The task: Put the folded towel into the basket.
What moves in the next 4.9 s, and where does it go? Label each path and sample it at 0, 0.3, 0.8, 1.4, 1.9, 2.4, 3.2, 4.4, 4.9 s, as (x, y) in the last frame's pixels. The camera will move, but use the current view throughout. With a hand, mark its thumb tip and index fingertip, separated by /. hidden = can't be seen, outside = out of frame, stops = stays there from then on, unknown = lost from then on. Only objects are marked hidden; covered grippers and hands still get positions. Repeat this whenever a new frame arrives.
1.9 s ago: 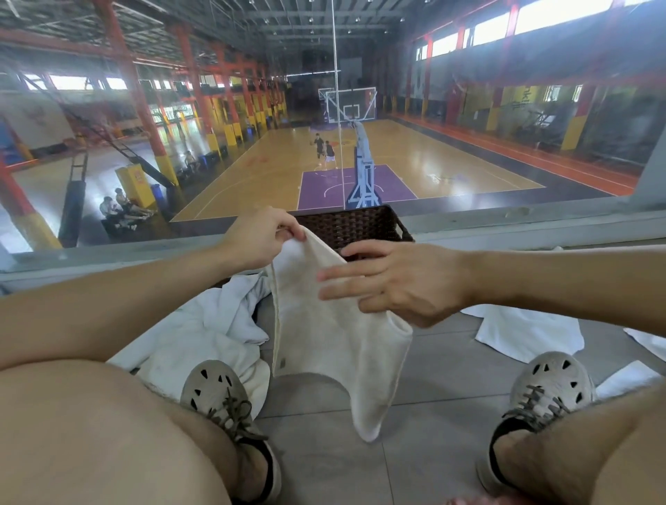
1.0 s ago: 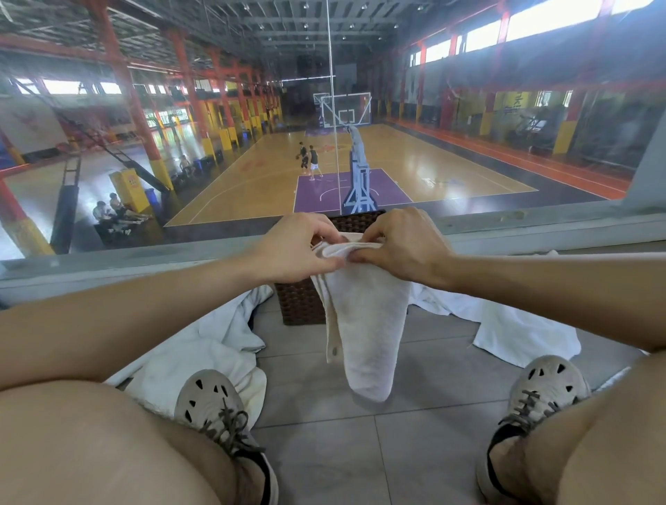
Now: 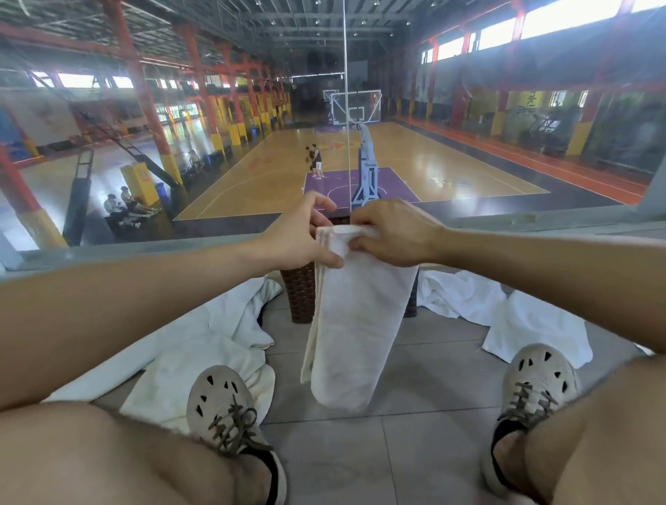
small white towel: (357, 312) (348, 283) (375, 355) (384, 392) (381, 385) (354, 379) (367, 351) (298, 203) (323, 228)
left hand: (345, 268)/(334, 217) (326, 319)/(331, 295) (320, 340)/(316, 340) (330, 358)/(329, 358) (374, 391)/(373, 368) (339, 366)/(332, 374) (360, 332)/(361, 320) (279, 186)/(276, 190) (307, 225)/(292, 210)
right hand: (351, 242)/(360, 239) (352, 210)/(363, 203) (440, 317)/(442, 324) (453, 372)/(457, 377) (441, 374)/(449, 379) (377, 352)/(387, 356) (384, 340)/(384, 327) (313, 199)/(329, 191) (334, 219)/(335, 224)

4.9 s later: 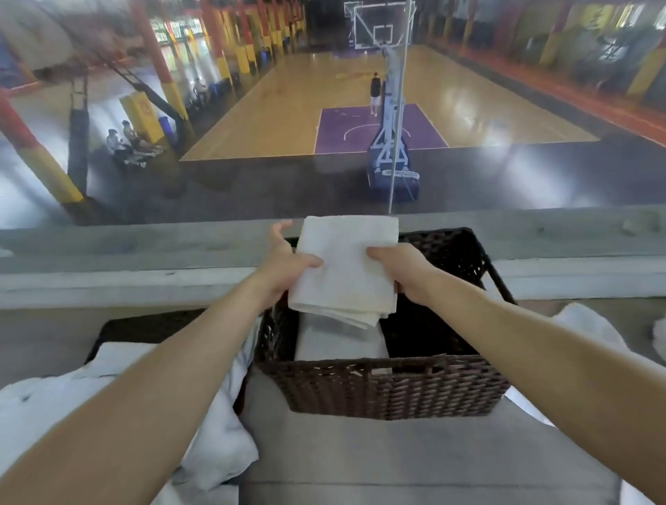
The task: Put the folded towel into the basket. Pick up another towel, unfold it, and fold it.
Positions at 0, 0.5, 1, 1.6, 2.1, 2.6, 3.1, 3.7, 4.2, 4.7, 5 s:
small white towel: (346, 268) (341, 326) (341, 330) (318, 344) (318, 344) hidden hidden hidden hidden hidden hidden
white towel with yellowish stains: (198, 495) (198, 495) (198, 495) (198, 495) outside (252, 498) outside (426, 493) outside outside outside
left hand: (317, 264)/(293, 230) (320, 340)/(319, 294) (323, 342)/(324, 298) outside/(140, 468) (155, 499)/(153, 475) (200, 348)/(201, 350) (348, 216)/(305, 299) (253, 227)/(270, 251) (241, 397)/(193, 424) (219, 456)/(195, 466) (262, 397)/(223, 447)
right hand: (365, 252)/(366, 255) (366, 317)/(357, 316) (347, 335)/(348, 299) (196, 451)/(201, 427) outside/(280, 492) (397, 340)/(364, 242) outside (578, 416)/(617, 458) (646, 394)/(661, 418) (571, 428)/(631, 480) outside/(541, 488)

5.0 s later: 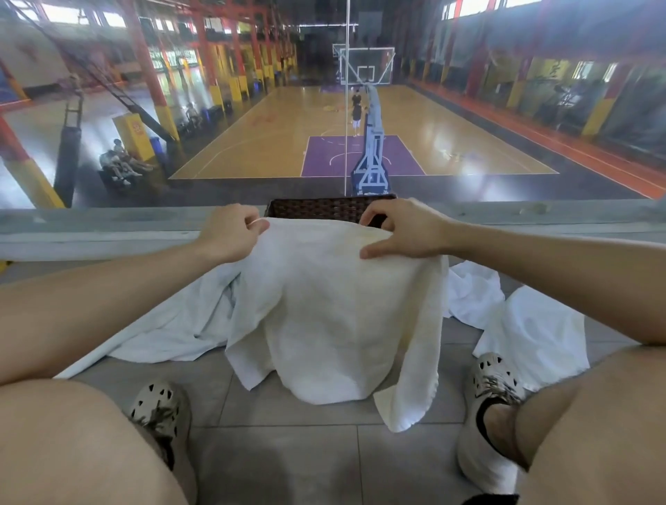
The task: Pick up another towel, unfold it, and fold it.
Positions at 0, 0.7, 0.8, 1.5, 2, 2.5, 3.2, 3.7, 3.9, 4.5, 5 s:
white towel with yellowish stains: (335, 307) (289, 285) (290, 291) (345, 331) (362, 285) (344, 306) (308, 303) (340, 293) (331, 296) (301, 296) (338, 284)
left hand: (263, 219)/(246, 237) (265, 204)/(242, 225) (267, 206)/(245, 225) (277, 241)/(295, 251) (343, 276)/(332, 259) (287, 232)/(276, 241) (267, 225)/(272, 228) (271, 244)/(267, 237) (274, 228)/(264, 228) (307, 218)/(296, 214) (272, 209)/(263, 212)
right hand: (362, 252)/(366, 231) (363, 286)/(344, 281) (348, 261)/(356, 267) (338, 226)/(362, 235) (347, 186)/(363, 200) (378, 235)/(410, 236) (397, 266)/(418, 266) (426, 202)/(439, 216) (436, 226)/(449, 236) (316, 303)/(337, 261) (394, 217)/(386, 210)

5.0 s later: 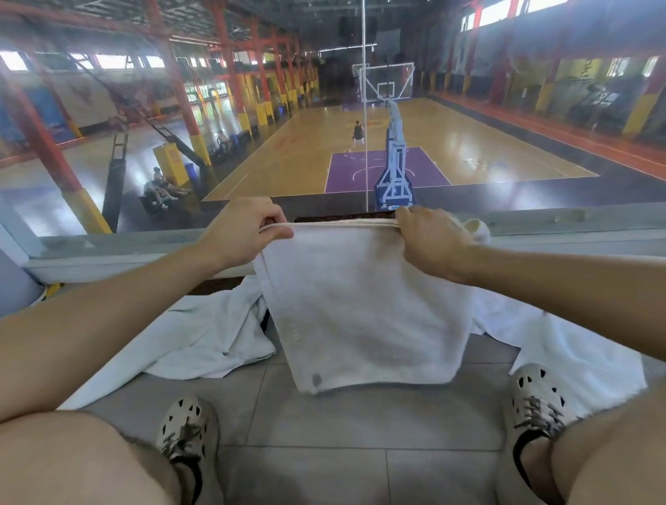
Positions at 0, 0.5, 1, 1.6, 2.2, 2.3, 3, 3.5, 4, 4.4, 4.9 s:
white towel with yellowish stains: (359, 302) (333, 308) (302, 329) (339, 352) (350, 321) (349, 320) (333, 326) (300, 287) (324, 383) (339, 428) (335, 421)
left hand: (293, 230)/(284, 232) (263, 225)/(262, 212) (237, 220)/(257, 233) (280, 247)/(298, 254) (328, 251)/(324, 241) (317, 244)/(320, 238) (304, 259)/(293, 228) (277, 348)/(285, 309) (262, 351)/(237, 353) (277, 399)/(276, 392) (262, 401)/(258, 398)
right hand: (415, 232)/(407, 225) (410, 231)/(399, 211) (375, 295)/(384, 302) (352, 269)/(350, 270) (337, 236)/(344, 234) (333, 246)/(344, 238) (328, 284)/(331, 234) (294, 198)/(284, 179) (409, 345)/(413, 353) (403, 385)/(400, 366) (398, 381)/(422, 372)

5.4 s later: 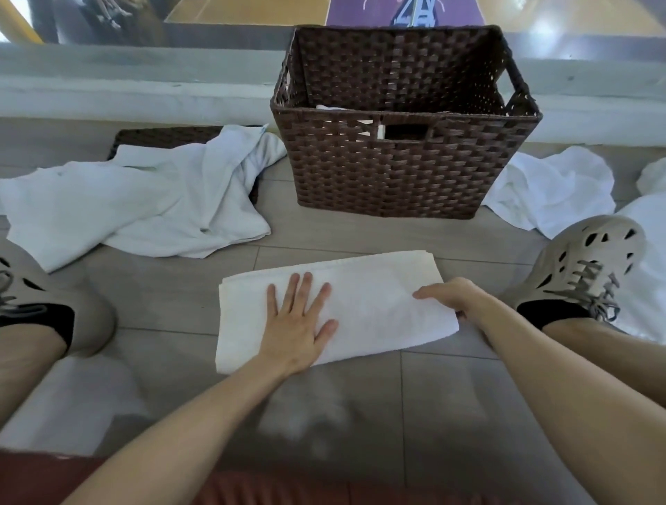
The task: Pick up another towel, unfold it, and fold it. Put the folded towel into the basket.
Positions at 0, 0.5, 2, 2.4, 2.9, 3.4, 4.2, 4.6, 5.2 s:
white towel with yellowish stains: (338, 310) (328, 302) (377, 158) outside (436, 39) (425, 142) (422, 153) (442, 116) (442, 116)
left hand: (331, 321)/(324, 286) (292, 251)/(315, 281) (334, 112)/(331, 85) outside (403, 59)/(396, 66) (397, 161)/(398, 164) (392, 187)/(404, 147) (490, 71)/(483, 60) (518, 92)/(512, 75)
right hand: (413, 296)/(440, 301) (345, 249)/(369, 258) (484, 68)/(430, 107) outside (461, 31)/(468, 44) (451, 144)/(449, 154) (444, 167)/(439, 153) (600, 88)/(582, 82) (501, 210)/(516, 206)

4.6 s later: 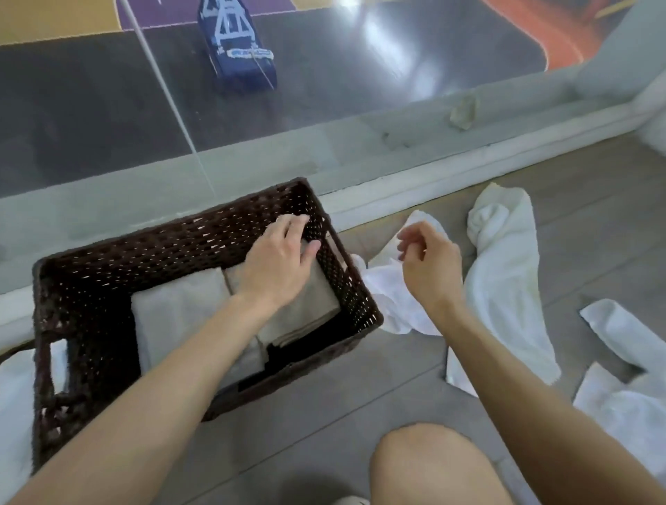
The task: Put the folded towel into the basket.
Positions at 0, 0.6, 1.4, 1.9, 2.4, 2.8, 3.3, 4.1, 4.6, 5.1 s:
bright white towel: (398, 286) (410, 275) (455, 277) outside outside outside outside outside outside outside
left hand: (314, 240)/(302, 217) (350, 247)/(337, 218) (436, 301)/(370, 217) unknown
right hand: (419, 243)/(402, 237) (378, 307)/(389, 294) (531, 276)/(541, 247) unknown

